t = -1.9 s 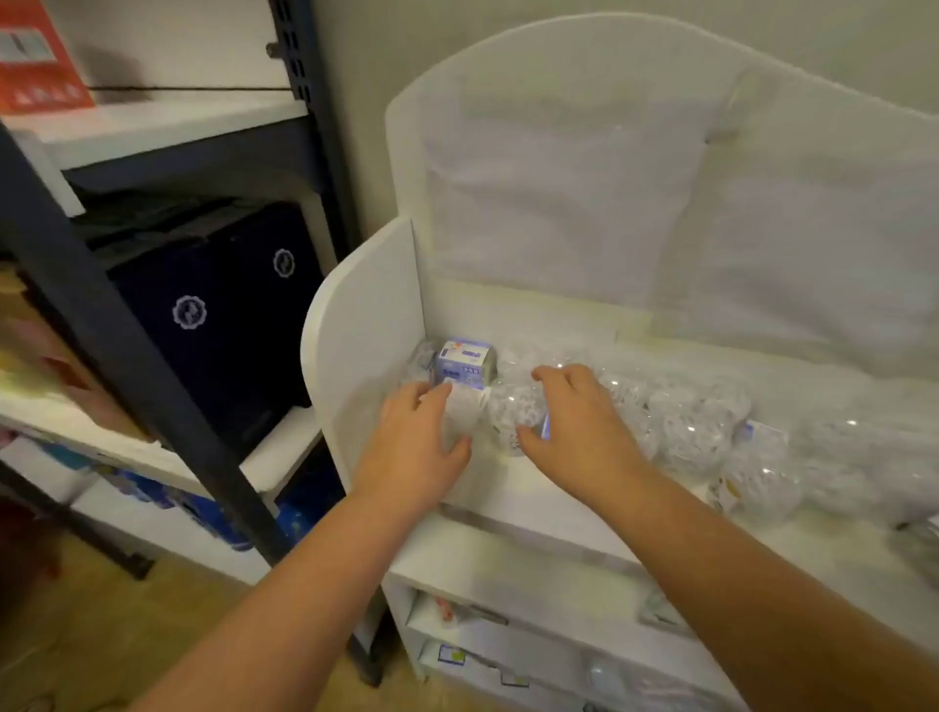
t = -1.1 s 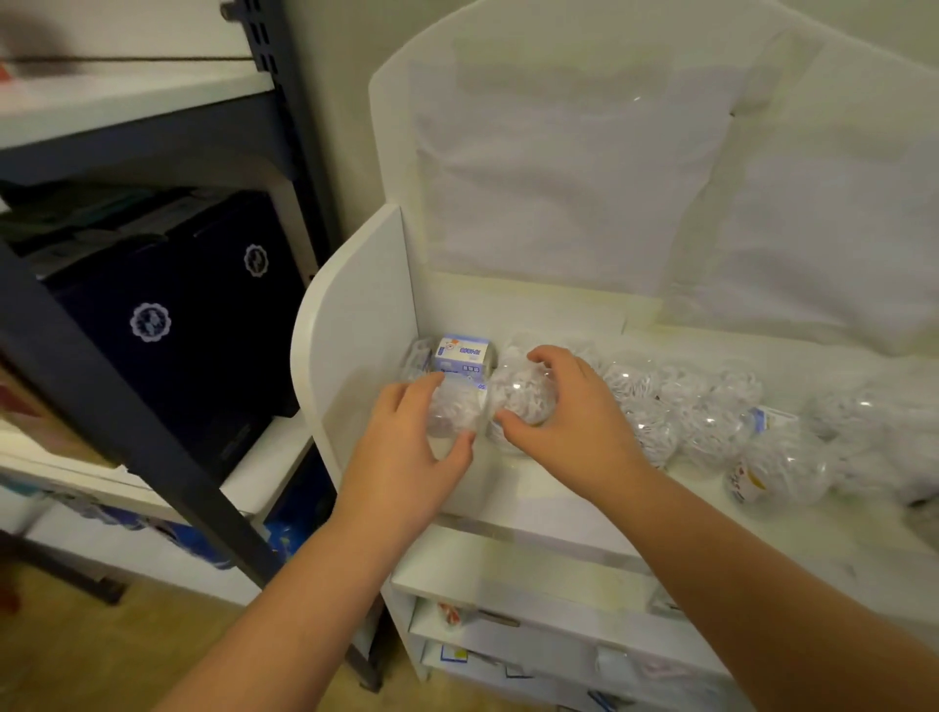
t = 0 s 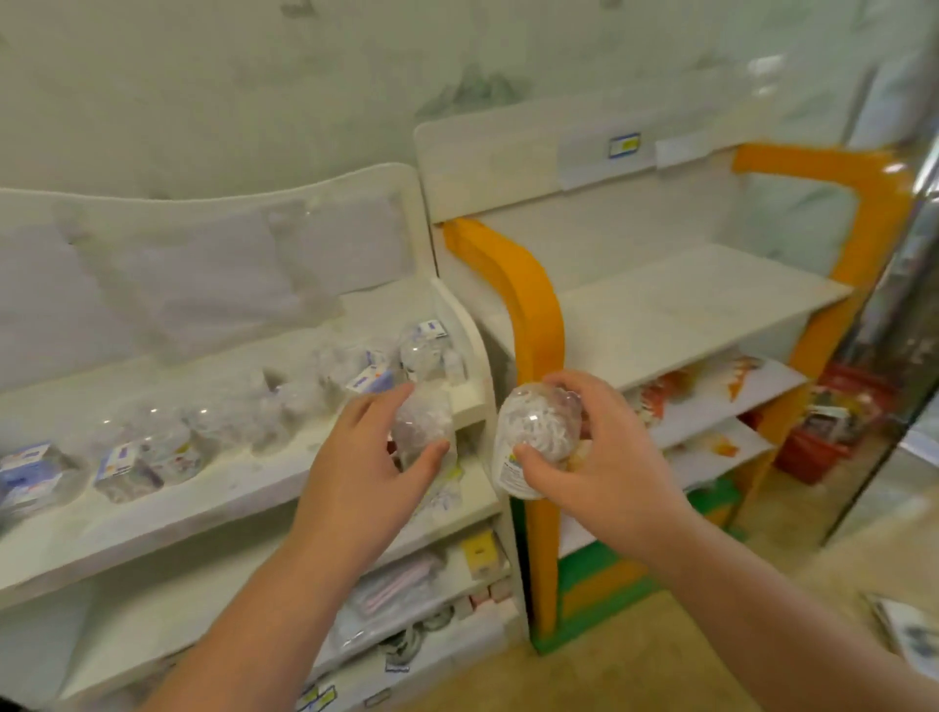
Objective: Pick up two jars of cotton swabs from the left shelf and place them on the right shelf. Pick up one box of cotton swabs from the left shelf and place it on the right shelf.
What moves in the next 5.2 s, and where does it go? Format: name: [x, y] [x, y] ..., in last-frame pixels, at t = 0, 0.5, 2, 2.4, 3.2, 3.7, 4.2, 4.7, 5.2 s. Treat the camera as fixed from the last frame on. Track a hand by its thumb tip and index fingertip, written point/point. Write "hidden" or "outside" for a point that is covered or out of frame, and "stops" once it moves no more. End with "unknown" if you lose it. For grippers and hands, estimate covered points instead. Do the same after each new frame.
small clear cotton swab jar: [423, 426] [646, 357] [534, 291] [543, 284] [547, 291] stops
round domed cotton swab jar: [537, 436] [727, 372] [605, 273] [618, 261] stops
left hand: [447, 438]/[418, 376] [665, 365]/[638, 313] [544, 296]/[521, 278] [559, 295]/[526, 270] [606, 273]/[575, 241] [463, 426]/[393, 388] [242, 476]/[161, 450] [97, 483]/[29, 464] outside
right hand: [519, 453]/[545, 375] [727, 368]/[752, 313] [613, 268]/[609, 242] [629, 246]/[623, 222] [600, 256]/[585, 231] [512, 348]/[488, 309] [323, 410]/[301, 383] [181, 428]/[162, 405] [50, 462]/[40, 439]

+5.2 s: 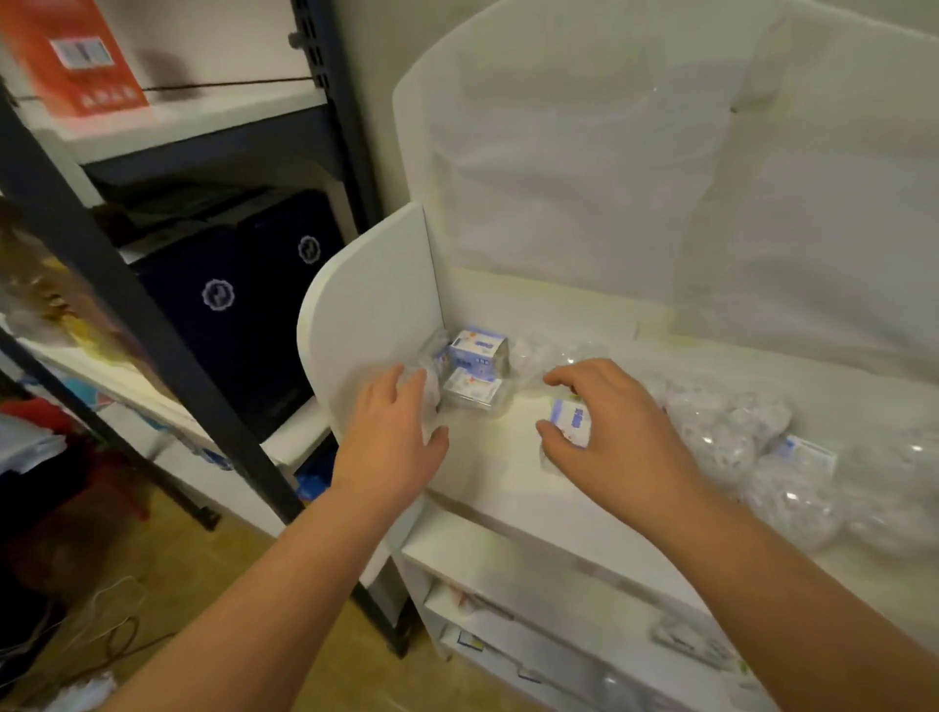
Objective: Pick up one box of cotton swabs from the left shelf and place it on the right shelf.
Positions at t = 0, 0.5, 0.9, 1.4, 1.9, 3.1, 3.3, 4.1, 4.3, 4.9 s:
small clear cotton swab jar: [424, 391] [424, 385] [434, 393] [433, 395] [438, 380] hidden hidden hidden hidden outside
flat clear cotton swab box: [475, 391] [475, 391] [474, 391] [470, 388] [519, 345] hidden hidden hidden hidden hidden
left hand: [443, 424]/[420, 370] [435, 413]/[417, 384] [443, 412]/[432, 378] [432, 407]/[425, 363] [457, 399]/[445, 347] unknown
right hand: [544, 426]/[543, 384] [495, 405]/[498, 366] [476, 415]/[486, 392] [459, 434]/[479, 401] [506, 367]/[531, 327] unknown

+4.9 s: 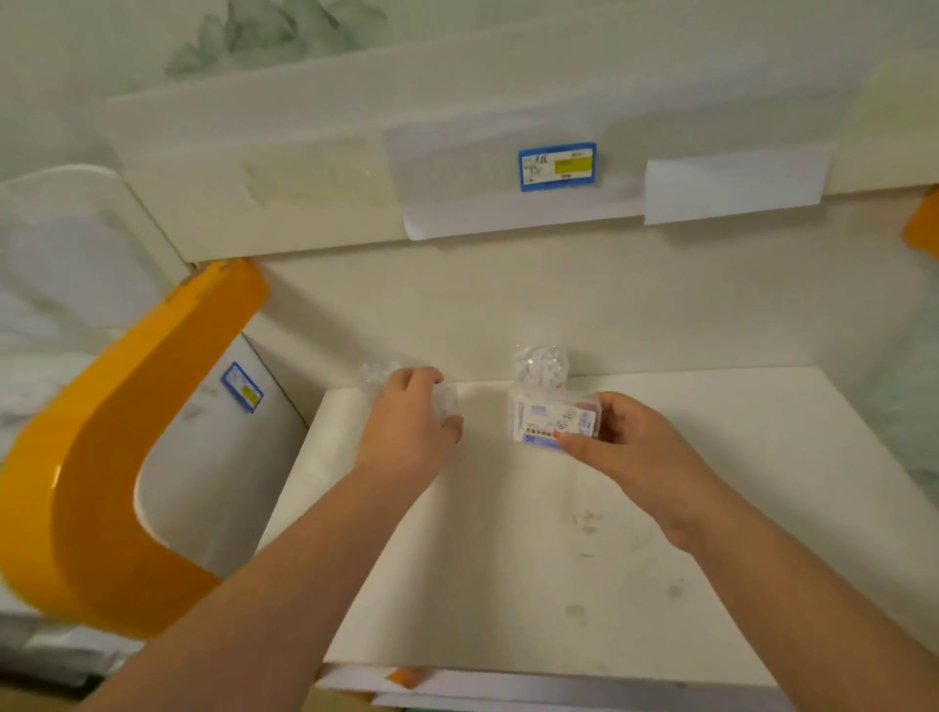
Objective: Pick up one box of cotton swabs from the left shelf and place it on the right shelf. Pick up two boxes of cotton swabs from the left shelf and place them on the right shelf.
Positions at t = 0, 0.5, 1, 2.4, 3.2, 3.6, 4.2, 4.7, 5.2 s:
small clear cotton swab jar: [440, 402] [442, 379] [428, 388] stops
flat clear cotton swab box: [556, 420] [570, 425] [676, 399] [717, 386] stops
left hand: [457, 418]/[439, 376] [453, 393]/[438, 357] [508, 412]/[503, 360] [594, 413]/[588, 360] outside outside outside outside outside
right hand: [562, 437]/[564, 411] [581, 442]/[579, 414] [684, 415]/[685, 390] [716, 404]/[732, 354] [163, 563]/[173, 470] outside outside outside outside

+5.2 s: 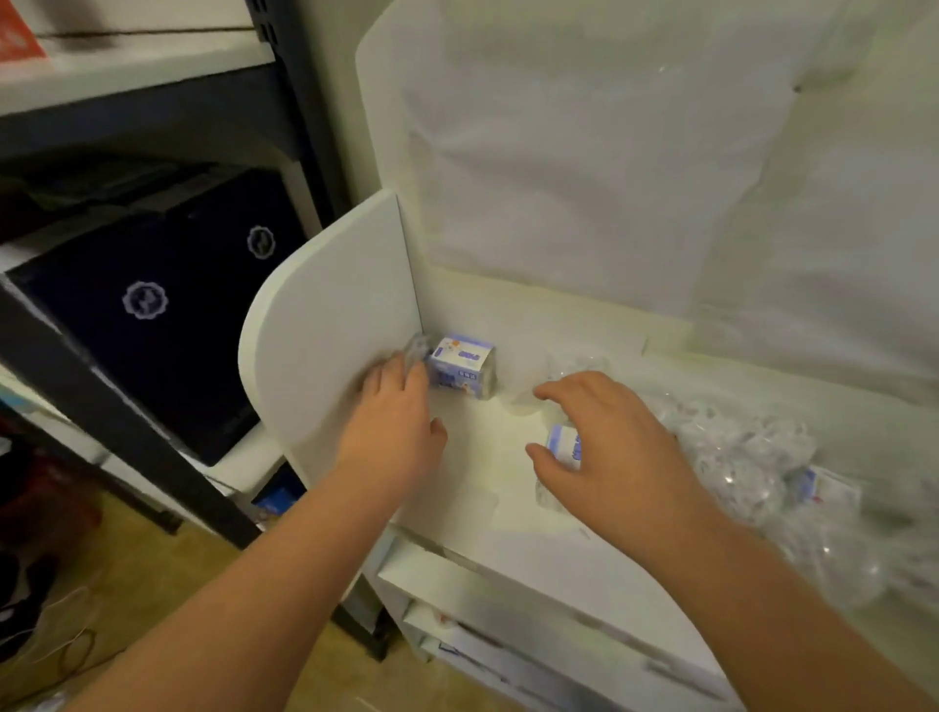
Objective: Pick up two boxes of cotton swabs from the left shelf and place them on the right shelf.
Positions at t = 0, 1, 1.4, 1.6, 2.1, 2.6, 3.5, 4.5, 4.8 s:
flat clear cotton swab box: [415, 352] [415, 402] [402, 416] [410, 420] [482, 407] outside hidden hidden hidden
blue and white cotton swab box: [462, 366] [462, 368] [443, 375] [430, 343] [612, 333] outside hidden hidden hidden
left hand: [436, 421]/[419, 356] [398, 419]/[393, 406] [391, 427]/[389, 397] [402, 432]/[399, 407] [475, 428]/[484, 390] outside unknown
right hand: [534, 449]/[534, 396] [464, 376]/[460, 336] [443, 378]/[447, 354] [417, 345]/[437, 323] [627, 351]/[634, 328] outside unknown

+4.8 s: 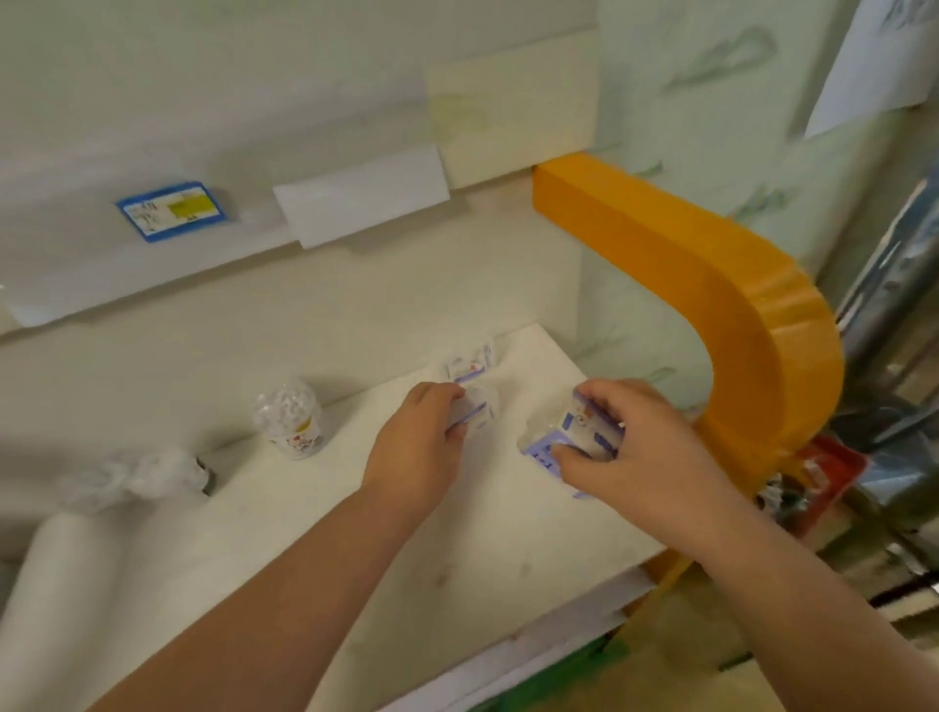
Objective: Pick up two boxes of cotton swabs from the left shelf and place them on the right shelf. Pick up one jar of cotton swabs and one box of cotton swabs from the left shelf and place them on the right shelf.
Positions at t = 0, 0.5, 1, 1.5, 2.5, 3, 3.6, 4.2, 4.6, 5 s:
flat clear cotton swab box: [469, 410] [487, 379] [466, 379] [421, 380] [430, 372] stops
blue and white cotton swab box: [572, 439] [555, 411] [541, 382] [473, 355] [474, 346] stops
left hand: [462, 425]/[460, 395] [469, 393]/[474, 370] [442, 395]/[446, 364] [396, 395]/[402, 375] [392, 397]/[366, 338] [167, 553]/[94, 487] unknown
right hand: [553, 454]/[566, 418] [541, 430]/[551, 402] [532, 400]/[536, 358] [486, 354]/[465, 334] [464, 358]/[457, 309] [280, 457]/[261, 395] outside outside outside outside

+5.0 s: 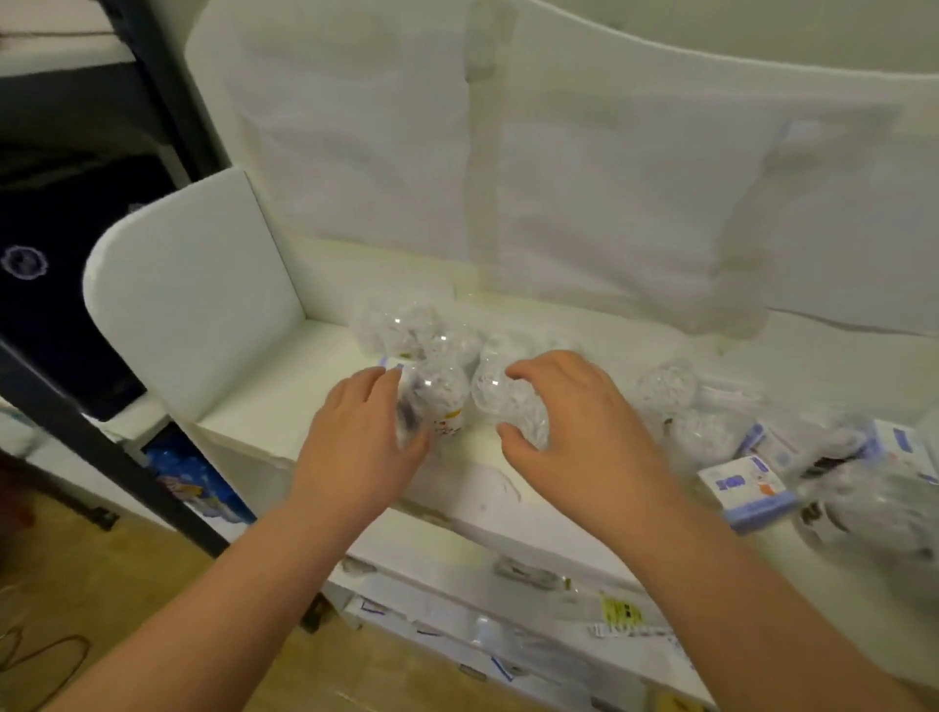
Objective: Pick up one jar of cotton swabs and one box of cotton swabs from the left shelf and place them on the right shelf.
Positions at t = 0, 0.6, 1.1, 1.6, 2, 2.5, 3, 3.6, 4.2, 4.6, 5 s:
blue and white cotton swab box: [399, 391] [386, 384] [348, 375] [547, 439] outside hidden outside outside outside outside outside
round domed cotton swab jar: [440, 396] [435, 394] [426, 389] [706, 503] hidden hidden hidden outside outside outside outside
left hand: [427, 428]/[397, 374] [386, 403]/[374, 376] [351, 390]/[343, 345] [555, 481]/[548, 385] unknown
right hand: [504, 423]/[503, 370] [423, 400]/[426, 344] [392, 399]/[405, 331] [680, 554]/[755, 414] unknown

